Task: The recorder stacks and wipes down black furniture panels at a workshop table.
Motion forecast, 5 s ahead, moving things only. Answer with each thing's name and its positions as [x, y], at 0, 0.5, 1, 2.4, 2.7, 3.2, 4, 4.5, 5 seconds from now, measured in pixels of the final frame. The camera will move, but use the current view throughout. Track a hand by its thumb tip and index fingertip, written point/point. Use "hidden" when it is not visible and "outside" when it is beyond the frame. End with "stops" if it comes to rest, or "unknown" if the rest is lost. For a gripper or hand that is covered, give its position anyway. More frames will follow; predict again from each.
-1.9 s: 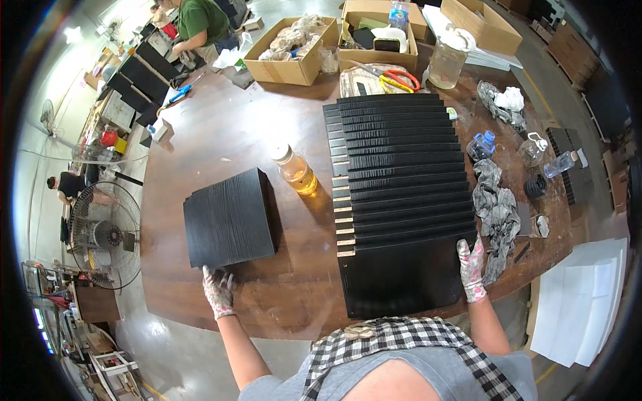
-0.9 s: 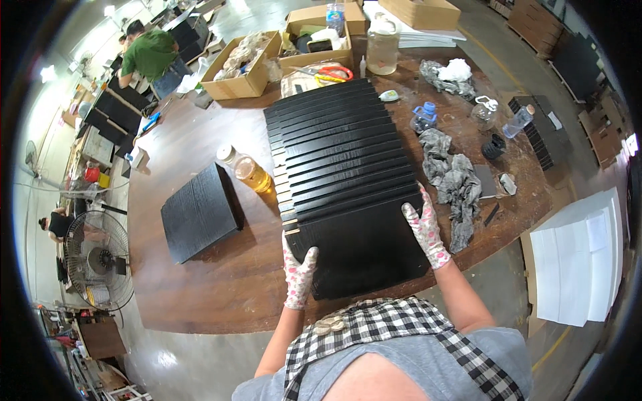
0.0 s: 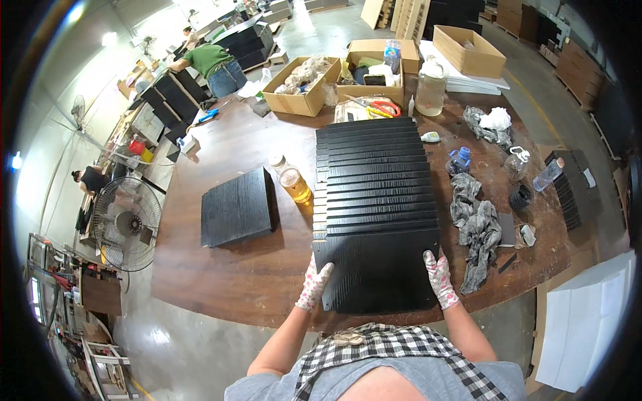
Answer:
large stack of black notched panels: [375, 209] [374, 208] [377, 206] [379, 208] [378, 206] [379, 201] [363, 203] [376, 205] [377, 205]
white-capped bottle of amber drink: [293, 182] [293, 182] [293, 182] [293, 182] [293, 182] [293, 182] [293, 182] [293, 182] [300, 170]
left hand: [331, 264]/[322, 247] [329, 265]/[321, 249] [343, 268]/[327, 246] [346, 270]/[328, 245] [348, 271]/[328, 246] [351, 272]/[329, 247] [355, 270]/[332, 245] [314, 222]/[288, 210] [315, 176]/[302, 167]
right hand: [421, 253]/[430, 239] [422, 207]/[425, 185] [358, 176]/[353, 171] [356, 163]/[358, 143] [347, 160]/[357, 136] [351, 139]/[360, 118] [369, 237]/[365, 207] [377, 246]/[378, 221] [372, 249]/[375, 225]

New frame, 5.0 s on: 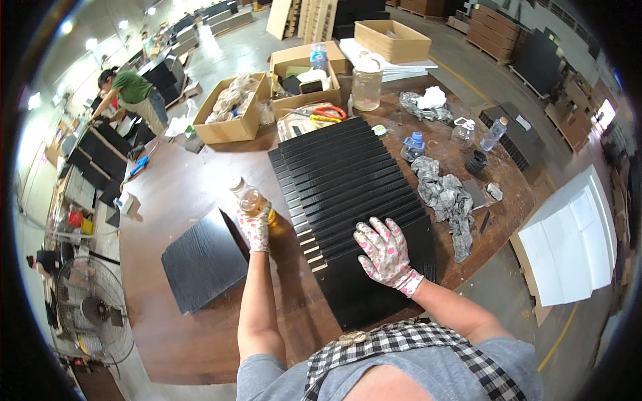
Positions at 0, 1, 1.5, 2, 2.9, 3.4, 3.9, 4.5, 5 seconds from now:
large stack of black notched panels: [351, 214] [364, 210] [349, 217] [353, 219] [346, 215] [346, 216] [353, 219] stops
white-capped bottle of amber drink: [252, 203] [240, 193] stops
small gray-white sanding block: [495, 190] [495, 190] [481, 191] [409, 225] [326, 258] [367, 240] [407, 220] [402, 211] [311, 254]
left hand: [268, 204]/[252, 199] [354, 269]/[347, 248] [341, 273]/[330, 255] [343, 270]/[293, 267] [351, 273]/[306, 259] [348, 275]/[305, 260] [341, 279]/[298, 265] [340, 277]/[298, 264] [347, 276]/[304, 262]
right hand: [361, 258]/[357, 234] [373, 251]/[366, 234] [481, 196]/[481, 188] [417, 238]/[414, 221] [339, 266]/[327, 256] [379, 249]/[372, 238] [415, 230]/[410, 220] [412, 220]/[407, 209] [325, 259]/[319, 255]

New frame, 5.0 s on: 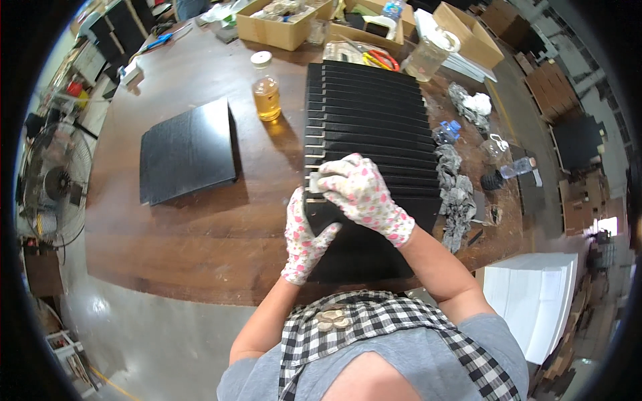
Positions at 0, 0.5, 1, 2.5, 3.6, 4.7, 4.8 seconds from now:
large stack of black notched panels: [371, 163] [368, 165] [369, 165] [370, 162] [359, 157] [363, 167] [366, 167]
small gray-white sanding block: [316, 182] [443, 180] [323, 168] [397, 152] [408, 228] [373, 251] [374, 251]
left hand: [337, 223]/[301, 189] [329, 225]/[293, 191] [335, 227]/[298, 192] [336, 231]/[294, 195] [302, 221]/[271, 191] [344, 212]/[307, 180] [345, 212]/[309, 178]
right hand: [328, 195]/[324, 187] [447, 196]/[450, 186] [330, 185]/[325, 180] [402, 173]/[403, 162] [379, 243]/[380, 233] [394, 239]/[376, 222] [394, 239]/[375, 223]

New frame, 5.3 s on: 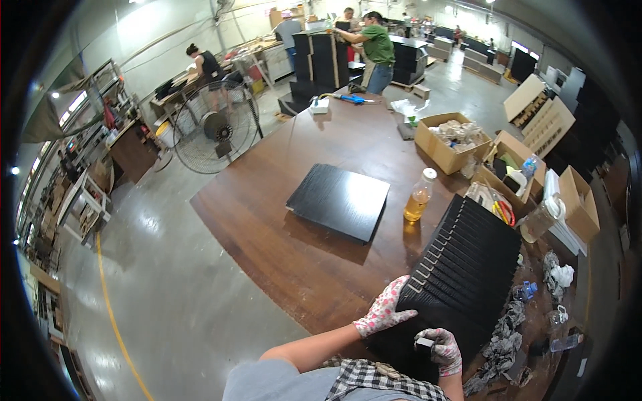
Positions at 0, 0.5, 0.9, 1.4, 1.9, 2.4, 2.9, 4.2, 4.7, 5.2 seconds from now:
large stack of black notched panels: [458, 281] [469, 283] [470, 284] [472, 284] [437, 309] [434, 326] [415, 361] [415, 361] [415, 361] hidden
small gray-white sanding block: [424, 345] [420, 343] [419, 343] [419, 343] [425, 339] [426, 325] [420, 321] [406, 313] [409, 311] [418, 315]
right hand: [436, 349]/[430, 334] [430, 349]/[424, 334] [430, 347]/[423, 333] [431, 348]/[422, 333] [434, 342]/[424, 329] [422, 329]/[419, 313] [415, 328]/[415, 311] [403, 317]/[402, 300] [402, 314]/[401, 299] [412, 315]/[410, 304]

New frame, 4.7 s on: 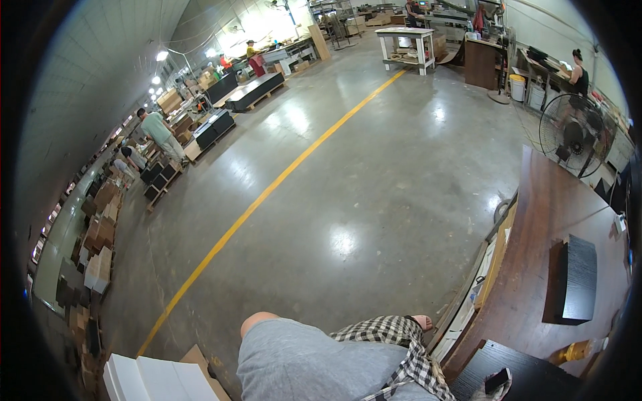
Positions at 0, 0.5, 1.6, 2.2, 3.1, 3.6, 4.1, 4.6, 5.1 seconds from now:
large stack of black notched panels: [522, 379] hidden outside [555, 399] hidden outside outside stops
small gray-white sanding block: [497, 380] [489, 390] outside [541, 398] outside [549, 389] hidden [547, 395] hidden
left hand: [436, 327]/[430, 328] [382, 298]/[386, 291] [504, 377]/[535, 359] [500, 380]/[532, 361] [500, 377]/[532, 359] stops
right hand: [495, 374]/[508, 369] [491, 385]/[500, 379] outside outside/[541, 399] unknown

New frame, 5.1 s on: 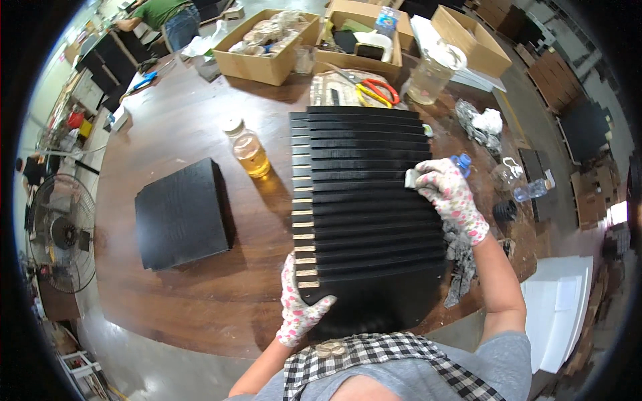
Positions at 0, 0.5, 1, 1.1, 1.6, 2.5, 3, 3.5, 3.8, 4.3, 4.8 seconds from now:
small gray-white sanding block: [412, 179] [334, 180] [415, 170] [382, 169] [383, 167] [426, 168] [377, 156] [408, 159] [433, 150] [305, 152] [420, 140]
right hand: [424, 192]/[423, 184] [351, 193]/[349, 187] [424, 184]/[424, 176] [391, 184]/[390, 175] [388, 181]/[388, 173] [436, 182]/[438, 174] [385, 170]/[386, 163] [417, 173]/[419, 167] [440, 167]/[442, 158] [320, 163]/[319, 158] [429, 156]/[429, 148]

